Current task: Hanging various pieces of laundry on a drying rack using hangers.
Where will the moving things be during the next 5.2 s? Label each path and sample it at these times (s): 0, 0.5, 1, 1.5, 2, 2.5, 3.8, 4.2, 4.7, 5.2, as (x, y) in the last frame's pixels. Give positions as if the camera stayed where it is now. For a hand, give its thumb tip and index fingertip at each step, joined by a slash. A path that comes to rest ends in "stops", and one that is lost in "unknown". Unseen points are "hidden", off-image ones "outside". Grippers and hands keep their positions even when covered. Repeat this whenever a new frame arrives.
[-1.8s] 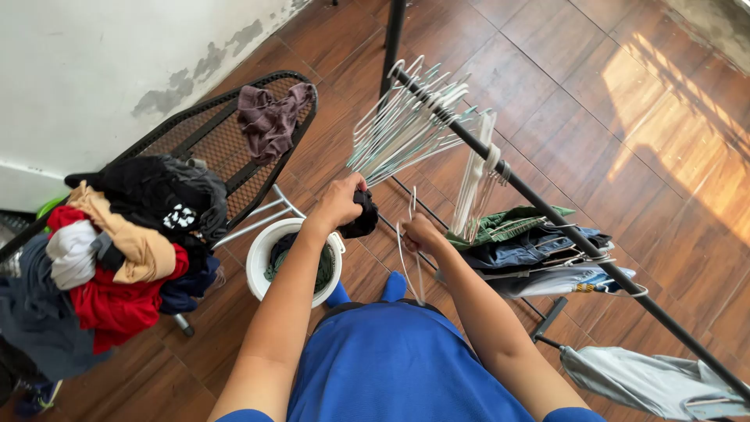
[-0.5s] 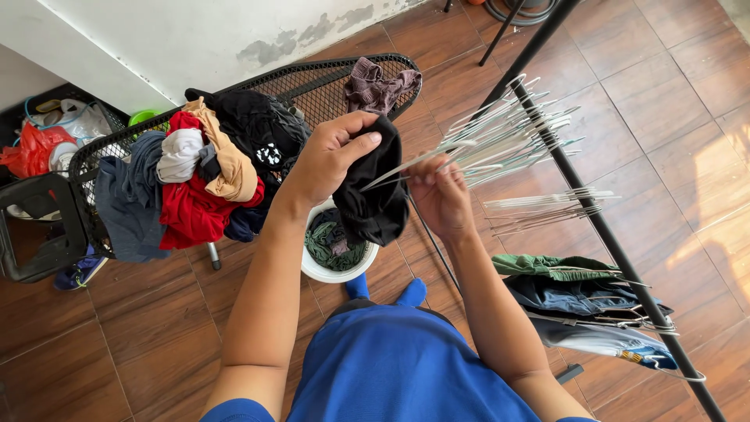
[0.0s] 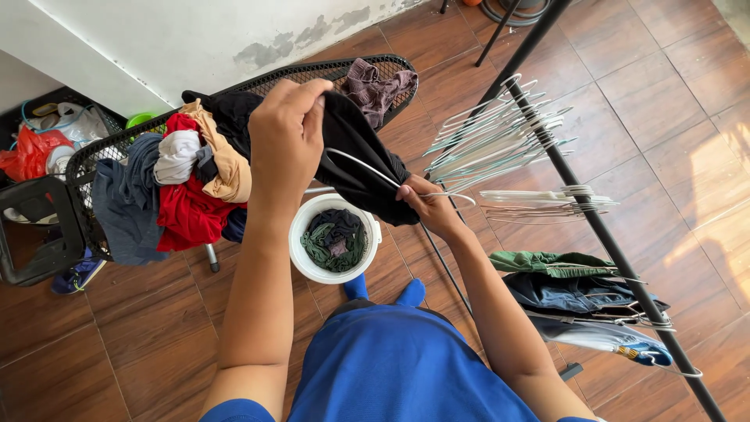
black underwear: (361, 164) (363, 187) (399, 224) (396, 221) (391, 214) (387, 203) (410, 218) (411, 188) (430, 184) (422, 186)
white wire hanger: (393, 182) (390, 197) (407, 186) (405, 192) (392, 189) (385, 176) (413, 186) (441, 181) (448, 177) (436, 189)
left hand: (322, 96)/(328, 84) (307, 91)/(307, 82) (397, 180)/(389, 157) (402, 189)/(386, 181) (375, 181)/(354, 178) (375, 169)/(358, 171) (403, 191)/(397, 182) (331, 177)/(341, 160) (345, 222)/(356, 201) (383, 248)/(385, 230)
right hand: (403, 188)/(401, 199) (393, 201)/(386, 217) (406, 185)/(399, 194) (404, 209)/(398, 195) (437, 205)/(440, 205) (425, 222)/(428, 230) (419, 188)/(417, 184) (480, 167)/(477, 165) (490, 152)/(487, 151) (467, 156)/(467, 154)

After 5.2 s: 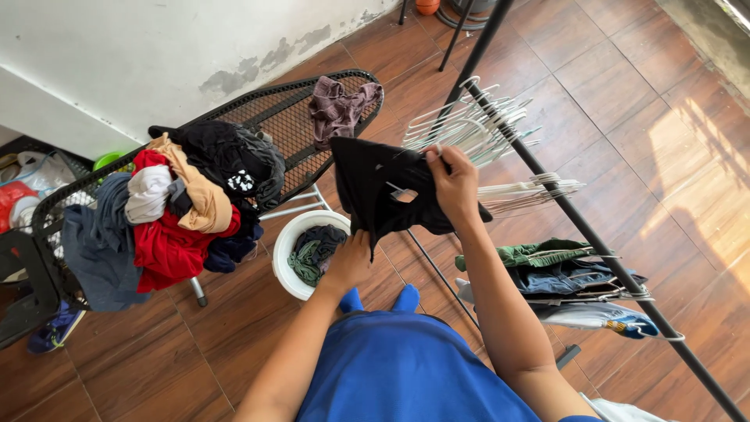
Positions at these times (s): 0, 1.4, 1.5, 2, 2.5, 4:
black underwear: (393, 188) (452, 244) (458, 251) (510, 273) (531, 276) (560, 241)
white wire hanger: (404, 188) (479, 236) (490, 244) (541, 257) (554, 245) (559, 228)
green shorts on hanger: (537, 252) (536, 250) (539, 256) (550, 262) (586, 269) outside
blue denim shorts on hanger: (562, 278) (562, 278) (562, 278) (562, 278) (562, 278) (558, 254)
black shorts on hanger: (572, 297) (572, 297) (572, 297) (572, 297) (572, 297) (570, 270)
light blue printed garment on hanger: (600, 318) (600, 318) (600, 318) (600, 318) (600, 318) (657, 323)
left hand: (365, 254)/(364, 236) (418, 251)/(413, 244) (426, 257)/(421, 250) (483, 276)/(476, 270) (511, 273)/(500, 269) (550, 299)/(552, 278)
right hand: (429, 152)/(429, 150) (492, 256)/(518, 244) (496, 257)/(522, 247) (502, 271)/(515, 264) (505, 283)/(520, 271) (577, 316)/(584, 319)

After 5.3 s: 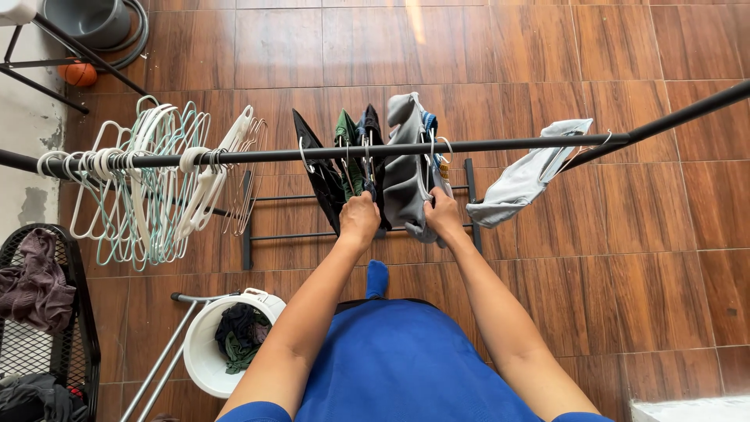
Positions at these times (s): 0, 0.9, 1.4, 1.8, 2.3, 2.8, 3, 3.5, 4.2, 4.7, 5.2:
black underwear with gray waistband: (41, 393) (41, 393) (41, 393) (41, 393) (41, 393) (41, 393) (41, 393) (41, 393) (48, 391) (0, 415) outside
blue denim shorts on hanger: (366, 164) (366, 168) (373, 174) (373, 172) (366, 170) (387, 194) stops
black shorts on hanger: (375, 158) (391, 162) (395, 164) (391, 168) (398, 175) (418, 201) stops
gray garment on hanger: (407, 170) (427, 191) stops
left hand: (373, 202)/(367, 205) (375, 200)/(374, 200) (380, 200)/(378, 203) (374, 200)/(370, 184) (368, 206)/(363, 188) (338, 213)/(333, 215) (290, 229)/(288, 234) (151, 345)/(154, 349) outside (53, 418)/outside (71, 404)/outside
right hand: (425, 199)/(429, 194) (381, 195)/(385, 186) (392, 197)/(397, 187) (392, 206)/(389, 191) (412, 201)/(415, 180) (340, 218)/(339, 209) (300, 231)/(294, 221) (181, 328)/(172, 323) (107, 370)/(97, 363) (28, 375)/(12, 376) outside

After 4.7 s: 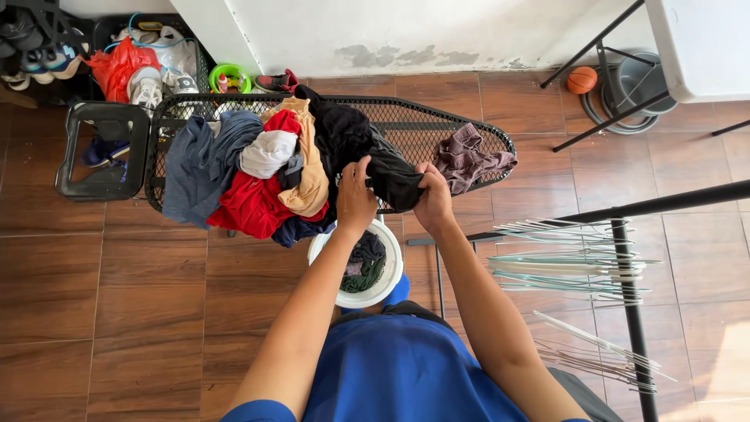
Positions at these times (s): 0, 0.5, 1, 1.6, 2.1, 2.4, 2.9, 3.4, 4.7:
black underwear with gray waistband: (395, 176) (430, 174) (451, 208) (416, 236) (400, 255) (402, 241) (396, 253) (424, 268) (467, 340)
left hand: (369, 188)/(366, 158) (373, 190)/(363, 155) (422, 233)/(437, 224) (422, 219)/(425, 205) (339, 205)/(352, 187) (327, 197)/(336, 183) (310, 184)/(322, 181) (376, 231)/(380, 228) (470, 311)/(473, 312)
right hand: (418, 180)/(421, 172) (476, 161)/(481, 173) (501, 163)/(495, 147) (423, 243)/(420, 228) (470, 264)/(473, 246) (481, 271)/(487, 255) (482, 275)/(485, 270) (482, 282)/(487, 278) (553, 293)/(564, 295)

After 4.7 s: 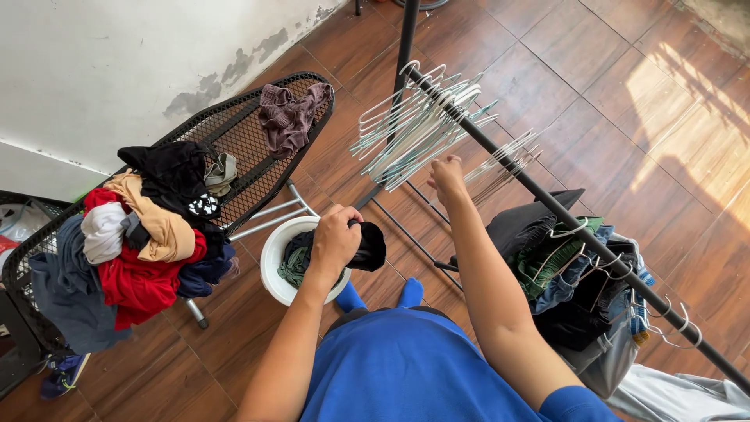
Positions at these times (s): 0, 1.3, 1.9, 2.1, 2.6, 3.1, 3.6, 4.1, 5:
black underwear with gray waistband: (366, 244) (361, 247) (351, 248) (351, 249) (319, 241) (280, 244) (280, 241) (286, 241) (274, 238)
white wire hanger: hidden (442, 160) (430, 169) (411, 182) (375, 240) (349, 223) (342, 213) (348, 217) (306, 185)
left hand: (354, 221)/(358, 220) (351, 226)/(353, 225) (341, 229)/(343, 230) (334, 228)/(337, 224) (299, 221)/(294, 217) (278, 221)/(271, 211) (259, 198)/(251, 204) (280, 192)/(275, 198) (272, 187)/(263, 192)
right hand: (434, 161)/(448, 155) (455, 151)/(459, 151) (453, 159)/(451, 158) (430, 172)/(424, 172) (374, 229)/(375, 226) (365, 232)/(360, 220) (359, 215)/(356, 205) (356, 218)/(353, 212) (328, 225)/(334, 213)

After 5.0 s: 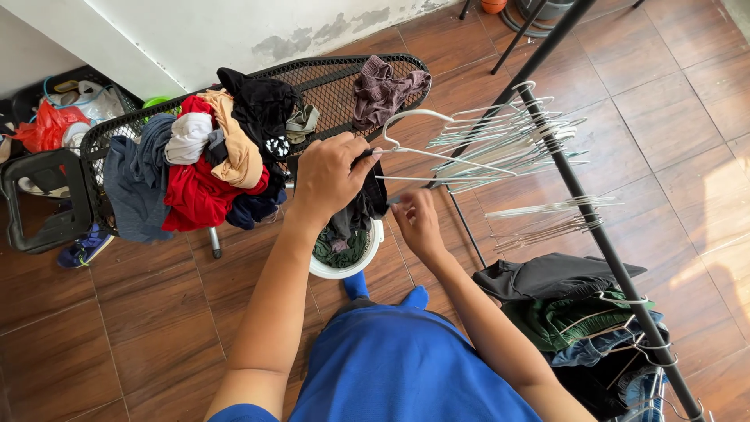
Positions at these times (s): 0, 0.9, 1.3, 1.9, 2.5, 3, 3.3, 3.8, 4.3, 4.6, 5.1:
black underwear with gray waistband: (361, 202) (368, 202) (389, 176) (384, 195) (394, 197) (411, 213) (423, 211) (423, 220) (455, 266) (481, 296) (502, 302)
white wire hanger: (410, 162) (361, 170) (353, 170) (380, 163) (398, 185) (410, 181) (428, 175) (446, 209) (509, 255) (533, 294) (550, 284)
left hand: (379, 153)/(366, 155) (327, 171)/(314, 169) (323, 174)/(312, 167) (352, 163)/(346, 159) (371, 180)/(372, 174) (373, 172)/(373, 167) (361, 179)/(364, 171) (397, 223)/(407, 203) (442, 276)/(438, 271) (456, 299)/(446, 294) (482, 300)/(470, 292)
right hand: (393, 207)/(402, 197) (430, 164)/(429, 163) (453, 147)/(459, 140) (398, 202)/(408, 201) (414, 203)/(421, 197) (428, 180)/(424, 166) (446, 171)/(445, 151) (446, 215)/(440, 206) (528, 244)/(530, 238) (533, 278)/(552, 278) (537, 300)/(553, 288)

